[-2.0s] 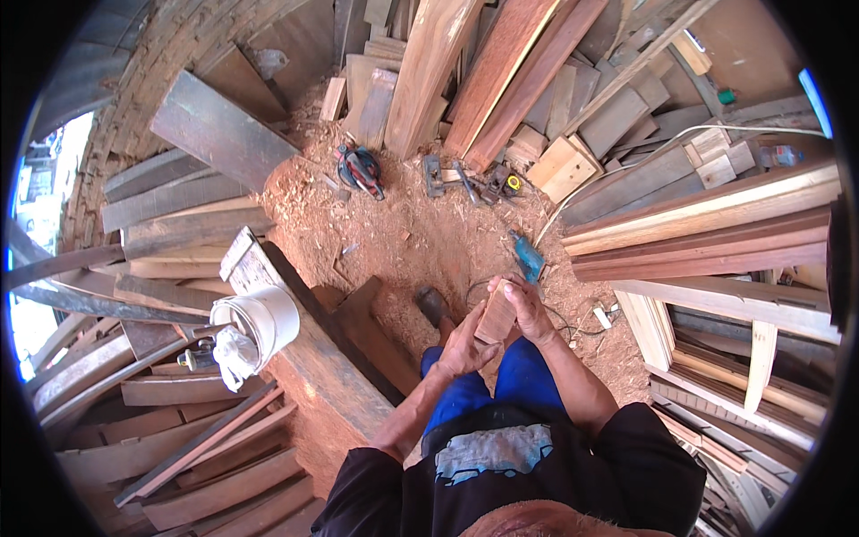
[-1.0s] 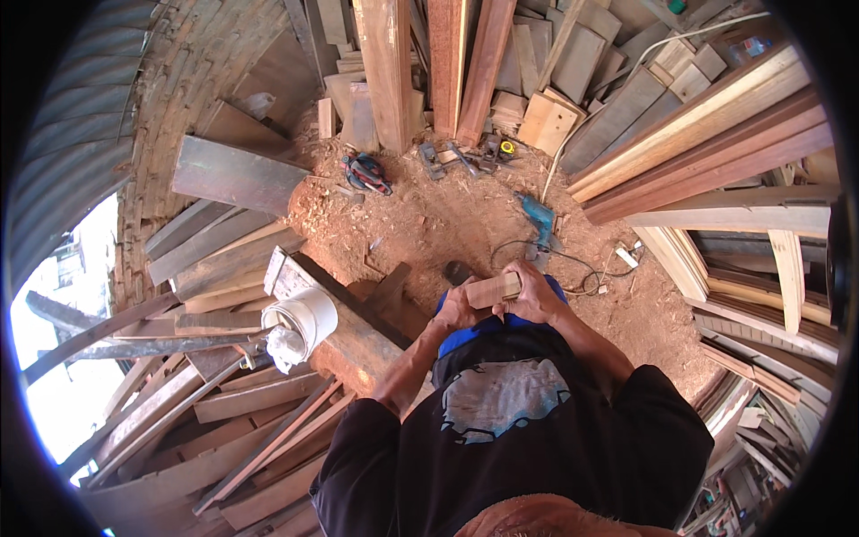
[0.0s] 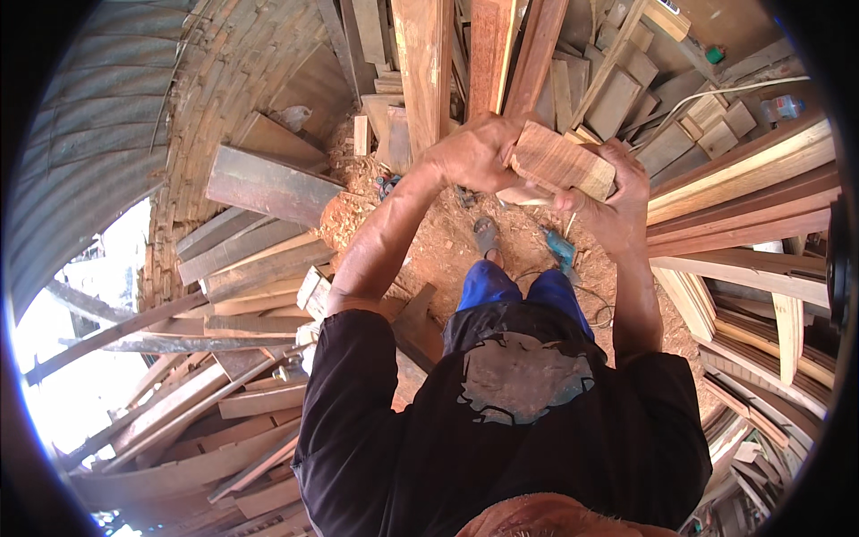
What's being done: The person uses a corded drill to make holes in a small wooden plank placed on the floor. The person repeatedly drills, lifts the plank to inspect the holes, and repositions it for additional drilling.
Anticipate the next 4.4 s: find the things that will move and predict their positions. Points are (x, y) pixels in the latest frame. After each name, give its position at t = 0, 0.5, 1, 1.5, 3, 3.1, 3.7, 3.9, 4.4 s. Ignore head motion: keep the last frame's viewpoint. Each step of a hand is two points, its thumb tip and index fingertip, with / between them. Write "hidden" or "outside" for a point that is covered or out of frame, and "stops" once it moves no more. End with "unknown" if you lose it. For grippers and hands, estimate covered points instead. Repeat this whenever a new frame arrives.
wooden plank with pale edge: (560, 164) (537, 123) (531, 130) (542, 145) (537, 190) (535, 187) (533, 161) (527, 164) (515, 144)
reddish notched wooden plank: (490, 56) (490, 56) (490, 56) (490, 56) (457, 141) (450, 139) (419, 96) (422, 87) (294, 146)
left hand: (524, 182)/(538, 138) (507, 134)/(520, 88) (507, 131)/(518, 107) (506, 53)/(514, 21) (465, 178)/(441, 125) (461, 175)/(434, 122) (393, 105)/(410, 92) (398, 86)/(406, 78) (228, 180)/(271, 129)
right hand: (550, 202)/(576, 153) (510, 130)/(540, 103) (509, 125)/(535, 105) (529, 139)/(555, 121) (527, 187)/(537, 151) (525, 187)/(535, 151) (515, 162)/(528, 136) (509, 166)/(524, 136) (501, 154)/(512, 127)

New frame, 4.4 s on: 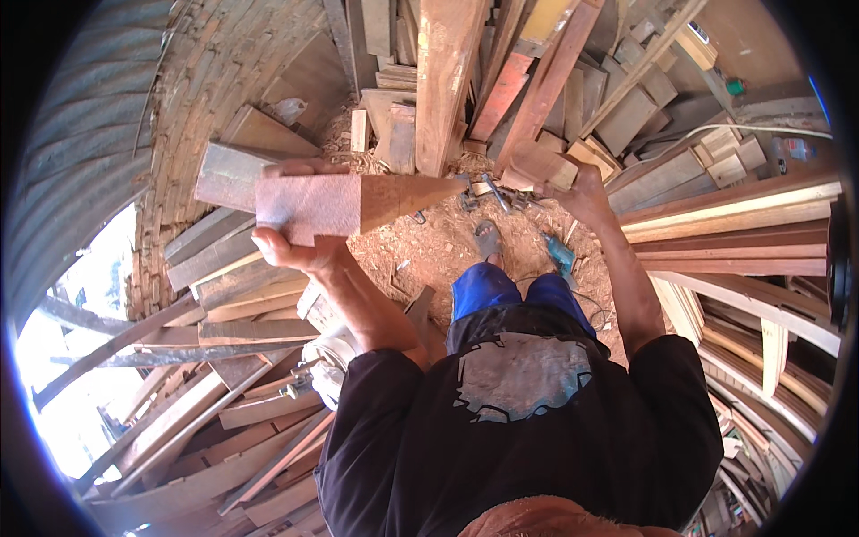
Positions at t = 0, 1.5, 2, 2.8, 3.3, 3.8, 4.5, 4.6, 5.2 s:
wooden plank with pale edge: (540, 166) (506, 82) (501, 95) stops
reddish notched wooden plank: (336, 204) (356, 218) (359, 214) (443, 307) (479, 376) (448, 386) (441, 322) (437, 310) (466, 305)
left hand: (245, 239)/(293, 166) (335, 243)/(350, 209) (336, 238)/(352, 203) (422, 329)/(421, 273) (477, 388)/(437, 343) (438, 382)/(418, 358) (443, 335)/(437, 312) (435, 320)/(434, 301) (447, 298)/(450, 294)
right hand: (537, 189)/(548, 158) (527, 56)/(548, 41) (534, 66)/(556, 53) (466, 321)/(448, 276) (489, 373)/(481, 346) (451, 388)/(447, 356) (459, 306)/(450, 292) (470, 299)/(465, 287) (485, 311)/(492, 306)

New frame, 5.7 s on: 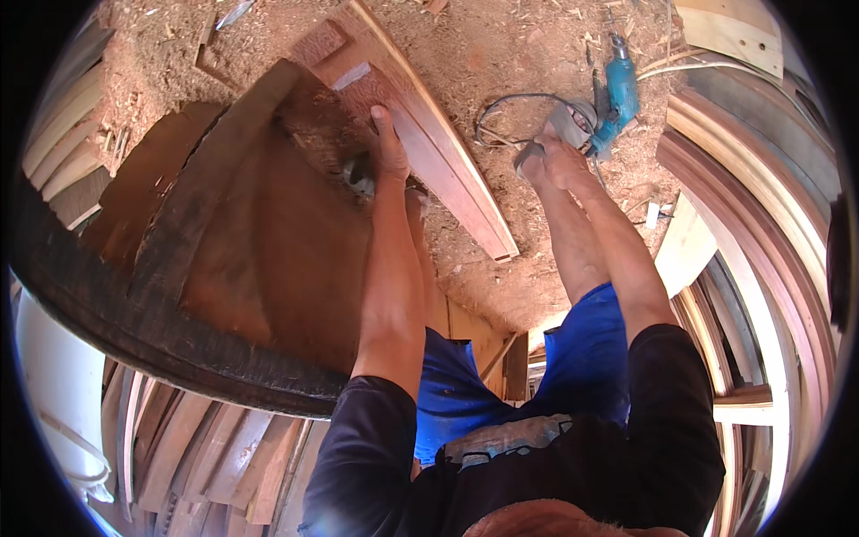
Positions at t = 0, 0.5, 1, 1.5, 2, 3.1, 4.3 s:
reddish notched wooden plank: (413, 134) (447, 110) (450, 109) (468, 107) (462, 71) stops
teal corded drill: (619, 91) (623, 115) (623, 119) (629, 118) (633, 89) (680, 268) (470, 139)
left hand: (368, 115)/(377, 97) (415, 77)/(418, 79) (412, 57)/(416, 65) (454, 83)/(440, 83) (544, 152)/(516, 151) (698, 240)/(699, 208) (433, 122)/(473, 114)
right hand: (548, 157)/(539, 140) (638, 169)/(634, 161) (635, 139)/(649, 110) (637, 158)/(639, 158) (636, 135)/(633, 141) (673, 364)/(687, 323) (497, 197)/(505, 149)

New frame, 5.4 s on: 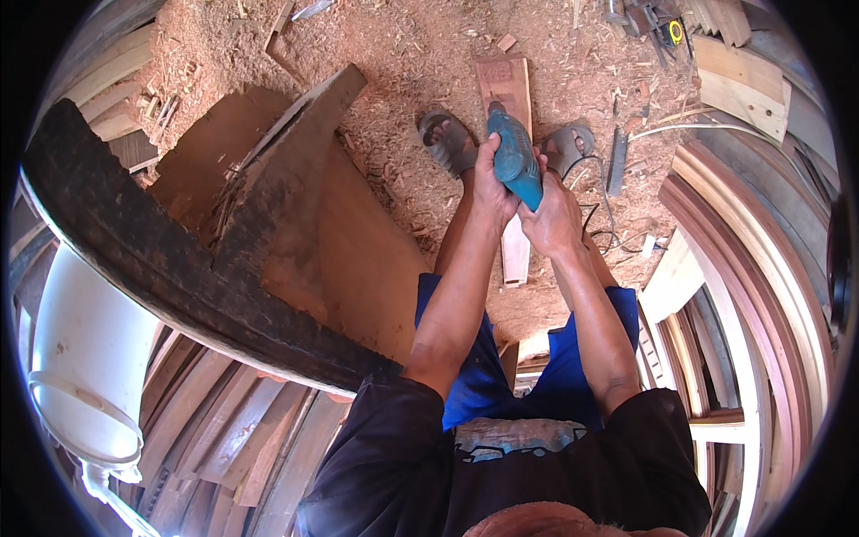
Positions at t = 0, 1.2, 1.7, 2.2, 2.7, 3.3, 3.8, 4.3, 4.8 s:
teal corded drill: (514, 158) (521, 148) (519, 145) (519, 144) (519, 143) (518, 142) (516, 140) (518, 139) (512, 123)
left hand: (489, 135)/(525, 139) (496, 121)/(524, 128) (492, 122)/(524, 128) (492, 119)/(525, 127) (492, 116)/(524, 123) (490, 115)/(522, 120) (489, 115)/(521, 122) (492, 113)/(523, 118) (488, 107)/(515, 107)
right hand: (528, 196)/(540, 177) (529, 194)/(541, 171) (530, 187)/(540, 168) (524, 185)/(543, 164) (533, 184)/(542, 165) (527, 182)/(543, 162) (518, 178)/(542, 156) (529, 177)/(542, 156) (521, 158)/(535, 141)

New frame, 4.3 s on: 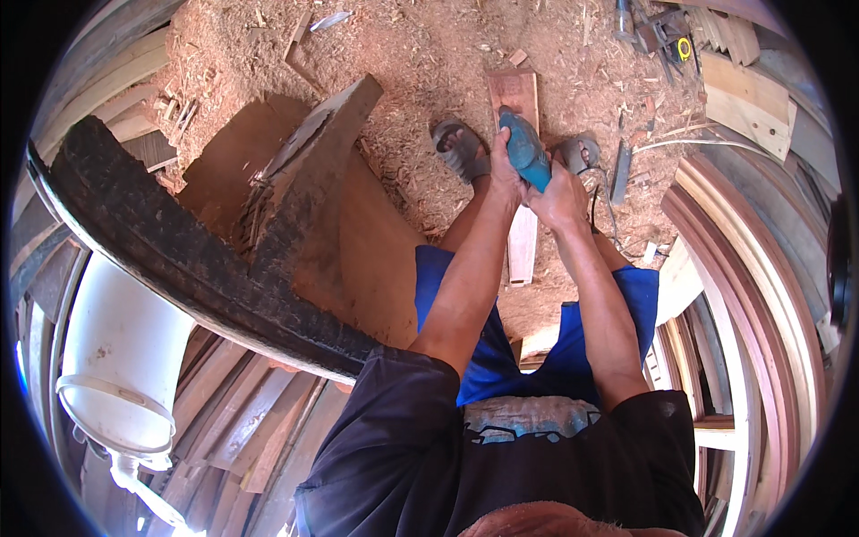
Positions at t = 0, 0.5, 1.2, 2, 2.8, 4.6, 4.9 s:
teal corded drill: (526, 152) (521, 136) (553, 182) (544, 166) stops
left hand: (502, 126)/(532, 131) (498, 119)/(524, 120) (531, 156)/(564, 163) (522, 138)/(555, 148) (529, 139)/(557, 145) stops
right hand: (534, 188)/(548, 168) (527, 170)/(542, 154) (561, 231)/(574, 204) (550, 215)/(567, 187) (556, 208)/(571, 177) (558, 211)/(569, 189) (560, 209)/(571, 187)

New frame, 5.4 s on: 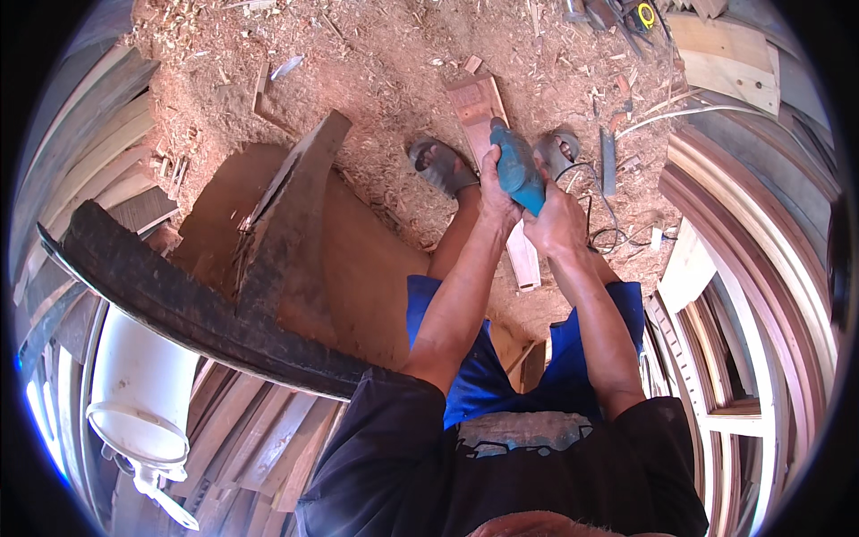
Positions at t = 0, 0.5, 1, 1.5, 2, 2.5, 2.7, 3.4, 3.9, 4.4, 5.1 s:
teal corded drill: (515, 166) (516, 166) (522, 162) (518, 161) (516, 159) (514, 163) (515, 161) (516, 156) (515, 155) (514, 158) (511, 147)
left hand: (492, 146)/(525, 146) (491, 146)/(525, 145) (496, 138)/(528, 143) (491, 139)/(525, 141) (493, 135)/(522, 138) (506, 145)/(519, 144) (516, 146)/(524, 145) (517, 136)/(517, 134) (516, 134)/(518, 133) (508, 138)/(516, 135) (508, 130)/(516, 126)
right hand: (527, 215)/(546, 179) (525, 210)/(546, 167) (533, 204)/(548, 177) (527, 204)/(547, 174) (533, 205)/(549, 170) (529, 209)/(545, 175) (529, 203)/(545, 165) (530, 193)/(541, 162) (532, 191)/(541, 163) (536, 198)/(546, 171) (524, 184)/(539, 155)

